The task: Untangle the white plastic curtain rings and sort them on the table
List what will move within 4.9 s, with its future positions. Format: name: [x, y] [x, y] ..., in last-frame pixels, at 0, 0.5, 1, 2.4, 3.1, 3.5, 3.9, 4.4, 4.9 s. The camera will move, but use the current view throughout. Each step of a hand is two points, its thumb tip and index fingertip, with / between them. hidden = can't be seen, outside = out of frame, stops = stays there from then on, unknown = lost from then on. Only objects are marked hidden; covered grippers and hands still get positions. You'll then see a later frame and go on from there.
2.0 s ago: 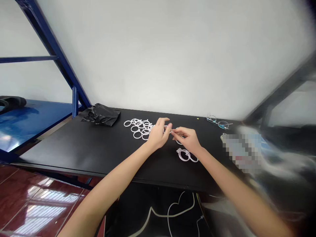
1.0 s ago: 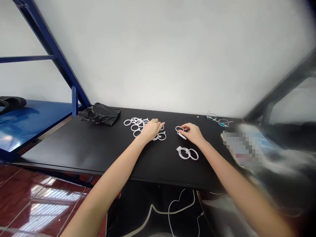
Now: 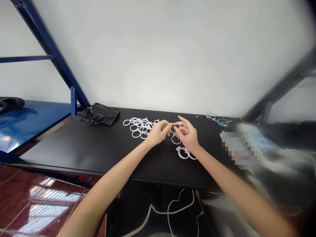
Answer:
white plastic curtain ring: [175, 128] [171, 122] [167, 131] hidden hidden hidden hidden hidden hidden
white plastic curtain ring: [176, 140] [176, 140] [176, 140] [167, 134] [166, 134] hidden hidden hidden hidden
white plastic curtain ring: [183, 154] [183, 154] [183, 154] [183, 154] [183, 154] [183, 154] [183, 154] [177, 146] [172, 142]
white plastic curtain ring: [185, 153] [185, 153] [185, 153] [185, 153] [185, 153] [185, 153] [185, 153] [177, 144] [176, 140]
white plastic curtain ring: [193, 155] [193, 155] [193, 155] [193, 155] [193, 155] [193, 155] [193, 155] [178, 142] [179, 137]
left hand: [173, 124]/[171, 129] [168, 118]/[167, 127] [165, 124]/[167, 131] [172, 125]/[170, 126] [169, 122]/[168, 126] [171, 128]/[168, 137] [170, 126]/[167, 132] [169, 129]/[169, 132] [174, 138]/[173, 140]
right hand: [175, 128]/[177, 117] [176, 127]/[176, 125] [170, 135]/[168, 135] [171, 133]/[169, 125] [167, 135]/[169, 135] [168, 135]/[171, 138] [177, 146]/[174, 139] [177, 143]/[177, 141] [179, 135]/[179, 132]

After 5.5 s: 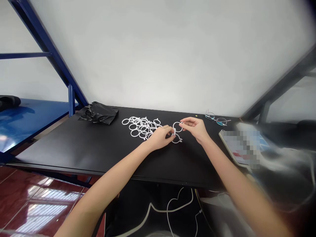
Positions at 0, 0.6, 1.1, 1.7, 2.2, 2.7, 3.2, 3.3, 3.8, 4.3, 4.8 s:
white plastic curtain ring: [176, 138] [172, 138] [171, 133] [169, 133] [172, 146] stops
white plastic curtain ring: [174, 133] [177, 132] [175, 137] [183, 139] [179, 136] [179, 138] [175, 131] [177, 132] [177, 138] stops
white plastic curtain ring: [178, 127] [179, 129] [182, 135] [186, 135] [185, 132] [184, 133] [187, 127] [188, 125] [183, 127] [176, 128] [176, 129]
left hand: [174, 136]/[174, 136] [174, 135]/[174, 133] [172, 128]/[170, 128] [171, 128]/[169, 128] [175, 141]/[175, 140] [176, 136]/[176, 134] [174, 135]/[171, 134] [175, 137]/[174, 136] [177, 137]/[178, 135] [179, 132]/[174, 123] [177, 131]/[178, 127]
right hand: [178, 124]/[180, 122] [180, 128]/[182, 125] [181, 132]/[182, 130] [185, 132]/[184, 129] [183, 128]/[185, 125] [181, 128]/[184, 126] [185, 125]/[188, 123] [186, 122]/[190, 120] [182, 122]/[186, 121] [175, 126]/[179, 125] [175, 126]/[176, 126]

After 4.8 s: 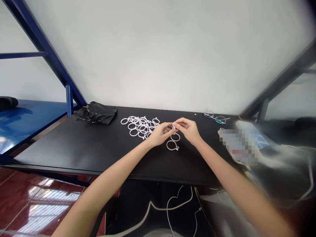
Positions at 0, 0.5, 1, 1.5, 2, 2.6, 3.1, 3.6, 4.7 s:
white plastic curtain ring: [172, 145] [172, 145] [172, 145] [172, 145] [172, 145] [172, 145] [170, 142] [177, 138] [170, 128]
white plastic curtain ring: [175, 137] [175, 137] [176, 136] [178, 128] [170, 123] [168, 129] [164, 129] hidden hidden
white plastic curtain ring: [174, 128] [173, 127] [163, 128] hidden hidden hidden hidden hidden hidden
left hand: [176, 130]/[177, 126] [175, 129]/[176, 126] [164, 128]/[166, 123] [165, 129]/[165, 127] [167, 119]/[170, 119] [168, 124]/[168, 132] [168, 128]/[165, 128] [176, 132]/[172, 130] [170, 126]/[171, 132]
right hand: [174, 125]/[175, 125] [174, 123]/[176, 127] [175, 136]/[175, 134] [179, 124]/[180, 123] [174, 123]/[175, 121] [169, 129]/[169, 129] [170, 143]/[173, 140] [171, 136]/[175, 136] [172, 127]/[172, 129]

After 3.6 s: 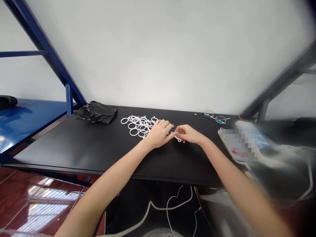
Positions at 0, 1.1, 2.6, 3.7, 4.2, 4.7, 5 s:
white plastic curtain ring: [177, 138] [171, 128] hidden hidden hidden hidden hidden
pile of white curtain rings: [141, 126] [141, 126] [147, 124] [163, 125] [168, 124] stops
left hand: [176, 132]/[173, 130] [171, 126]/[172, 131] [147, 126]/[145, 121] [166, 132]/[166, 122] [168, 129]/[168, 125] [161, 131]/[164, 125] [159, 131]/[162, 125]
right hand: [172, 136]/[176, 136] [172, 126]/[173, 129] [160, 135]/[164, 122] [167, 137]/[165, 127] [173, 130]/[170, 126] [172, 135]/[171, 125] [174, 135]/[172, 128]

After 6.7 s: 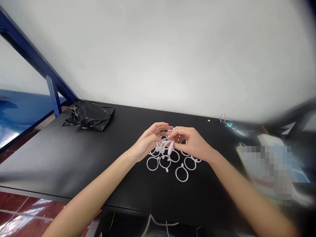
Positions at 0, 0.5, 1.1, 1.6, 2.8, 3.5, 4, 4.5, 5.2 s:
small bunch of white curtain rings: [165, 146] [169, 146] [164, 148] [166, 141] [169, 146] [170, 151] [158, 146] [162, 154] [171, 156]
left hand: [161, 139]/[168, 126] [167, 140]/[166, 124] [160, 143]/[168, 126] [153, 134]/[161, 117] [154, 136]/[170, 125] [167, 156]/[181, 141] [171, 142]/[176, 144] [177, 154]/[179, 164] [179, 165]/[181, 164]
right hand: [171, 143]/[169, 143] [172, 141]/[169, 143] [169, 142]/[168, 146] [164, 150]/[171, 137] [163, 155]/[165, 148] [167, 165]/[169, 159] [175, 156]/[173, 140] [164, 177]/[161, 159] [166, 172]/[163, 163]

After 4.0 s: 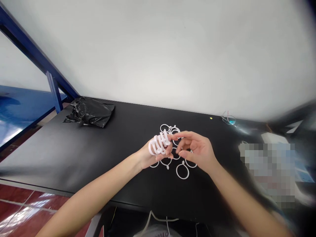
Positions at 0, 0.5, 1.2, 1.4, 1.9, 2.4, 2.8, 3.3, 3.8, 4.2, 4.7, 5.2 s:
small bunch of white curtain rings: [159, 144] [163, 151] [172, 154] [172, 157] [173, 160] [171, 157] [168, 159] [168, 155] [168, 159] [168, 150] [157, 138] [129, 127]
left hand: [173, 140]/[178, 141] [179, 151]/[181, 162] [181, 162]/[183, 162] [178, 161]/[183, 162] [170, 160]/[173, 157] [175, 156]/[181, 155] [171, 162]/[181, 151] [168, 157]/[174, 156] [180, 155]/[186, 158] [172, 155]/[179, 145] [155, 140]/[157, 142] [130, 131]/[129, 123]
right hand: [176, 154]/[174, 138] [165, 174]/[162, 156] [167, 170]/[164, 160] [167, 177]/[167, 167] [164, 171]/[168, 169] [186, 160]/[184, 155] [169, 153]/[168, 166] [170, 153]/[165, 169] [172, 167]/[171, 185] [161, 164]/[165, 166] [173, 150]/[169, 140] [194, 136]/[191, 134]

